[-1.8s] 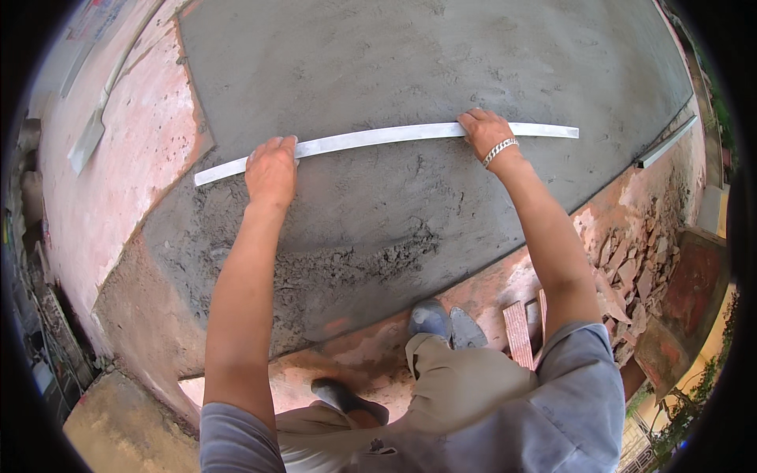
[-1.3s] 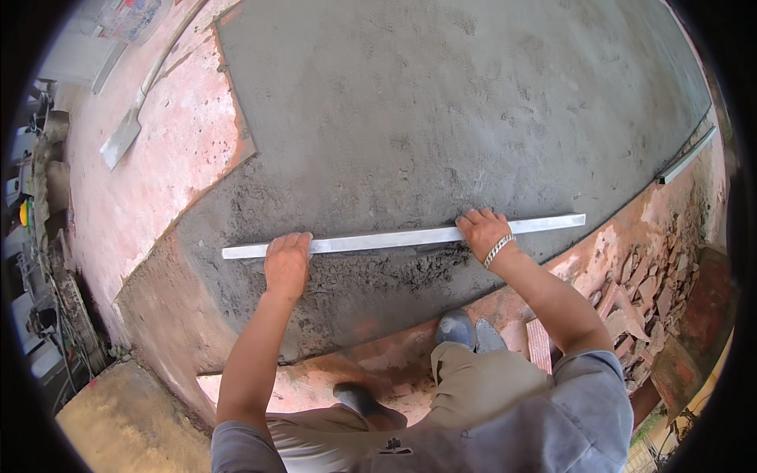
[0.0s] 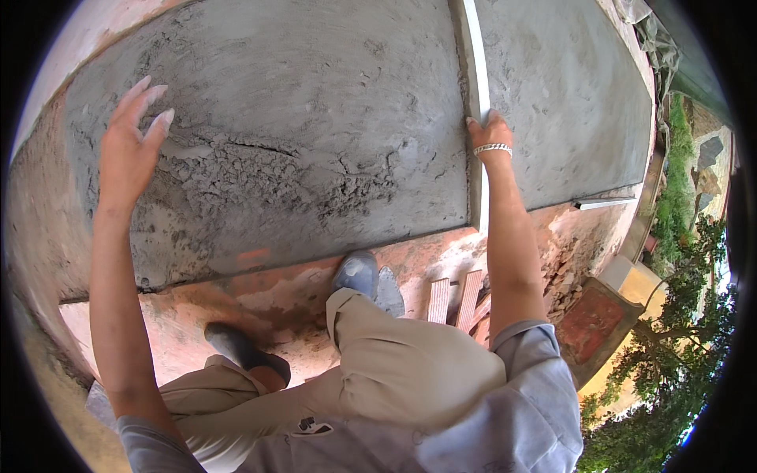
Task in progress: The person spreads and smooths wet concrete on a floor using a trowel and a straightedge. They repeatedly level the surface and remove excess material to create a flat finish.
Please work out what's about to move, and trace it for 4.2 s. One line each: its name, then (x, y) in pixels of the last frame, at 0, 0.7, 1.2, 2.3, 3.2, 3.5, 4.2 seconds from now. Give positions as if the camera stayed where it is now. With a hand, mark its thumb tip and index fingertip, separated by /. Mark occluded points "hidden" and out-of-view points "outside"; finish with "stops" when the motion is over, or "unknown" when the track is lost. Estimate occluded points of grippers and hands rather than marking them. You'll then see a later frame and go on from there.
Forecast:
long aluminum straightedge: (478, 69) (422, 58) (376, 63) (221, 91) (239, 90) (239, 90) (369, 34)
left hand: (160, 115)/(157, 88) (136, 165)/(128, 142) (133, 176)/(125, 152) (115, 203)/(106, 179) (152, 163)/(144, 139) (158, 159)/(151, 133) (181, 185)/(173, 157)
right hand: (469, 120)/(488, 122) (412, 112)/(436, 112) (376, 105)/(402, 104) (236, 128)/(263, 114) (337, 140)/(354, 132) (333, 136)/(353, 125) (375, 95)/(398, 90)

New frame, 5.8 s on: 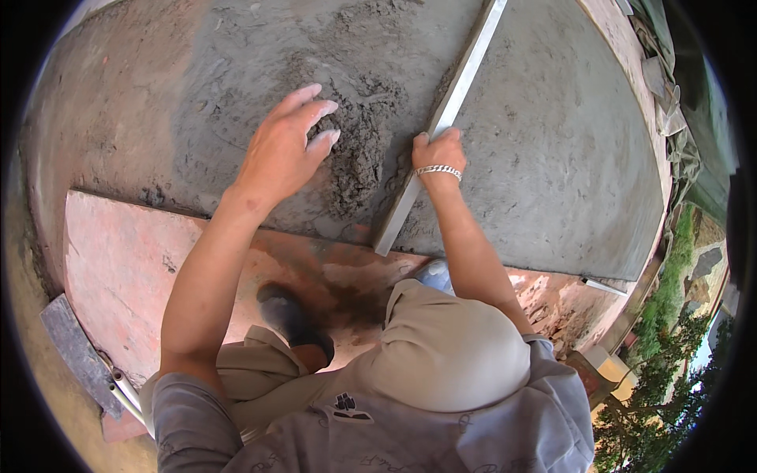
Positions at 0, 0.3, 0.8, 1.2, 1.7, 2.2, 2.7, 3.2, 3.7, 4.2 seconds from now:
long aluminum straightedge: (453, 101) (445, 91) (440, 63) (432, 55) (420, 52) (410, 48) (444, 56) (492, 42) (515, 72) (504, 105)
left hand: (329, 134)/(329, 107) (322, 132)/(322, 104) (319, 135)/(319, 106) (317, 126)/(317, 96) (326, 121)/(326, 94) (336, 118)/(335, 91) (332, 111)/(333, 83) (339, 100)/(339, 72) (411, 93)/(410, 72) (492, 77)/(505, 63)
right hand: (423, 136)/(445, 140) (409, 129)/(432, 133) (395, 122)/(416, 124) (387, 117)/(411, 117) (382, 119)/(403, 116) (374, 117)/(398, 112) (409, 121)/(431, 119) (490, 84)/(503, 80) (528, 161)/(537, 150) (531, 213)/(539, 196)

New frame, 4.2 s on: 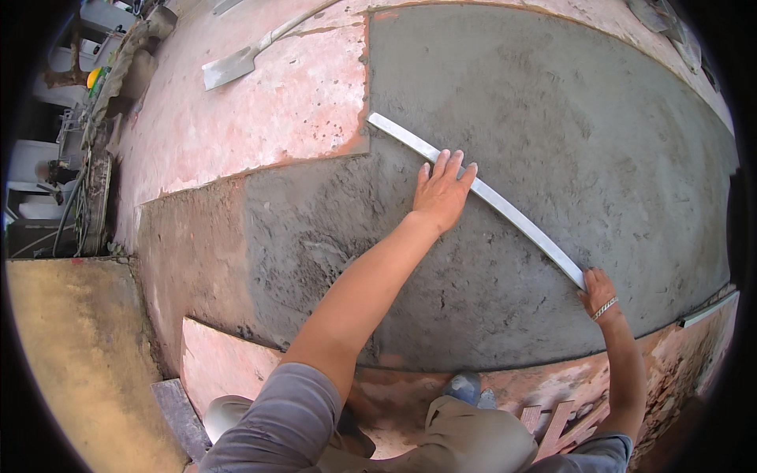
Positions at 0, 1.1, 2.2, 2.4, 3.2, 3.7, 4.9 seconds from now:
long aluminum straightedge: (499, 203) (480, 233) (529, 161) (535, 162) stops
pointed steel trowel: (487, 402) (487, 402) (487, 402) (487, 402) (511, 417) (432, 296) (392, 336)
left hand: (459, 191)/(467, 167) (409, 198)/(421, 189) (227, 359)/(213, 337) (240, 364)/(229, 344) (239, 348)/(219, 344) (249, 342)/(227, 353) unknown
right hand: (582, 296)/(586, 273) (578, 304)/(581, 283) (580, 325)/(600, 303) (540, 415)/(561, 404) (499, 442)/(510, 436) (445, 343)/(461, 342) (382, 367)/(399, 369)

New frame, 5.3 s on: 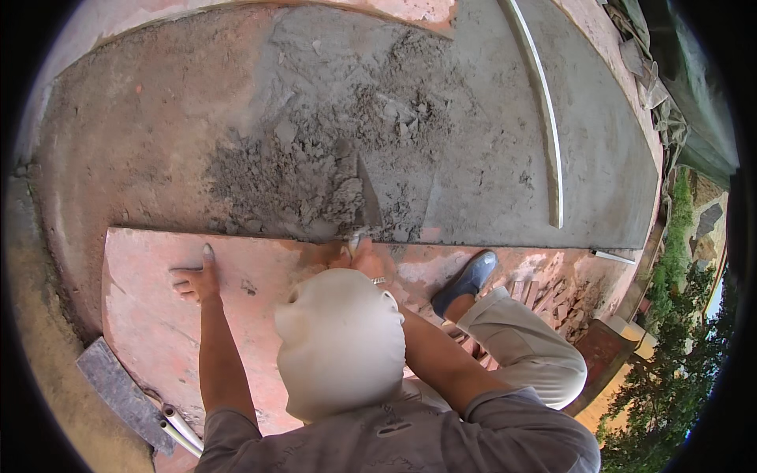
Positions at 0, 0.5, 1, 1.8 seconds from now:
pointed steel trowel: (368, 203) (456, 145) (372, 174) (284, 167)
right hand: (344, 251)/(362, 248) (429, 181)/(445, 184) (348, 215)/(366, 210) (325, 217)/(326, 188)

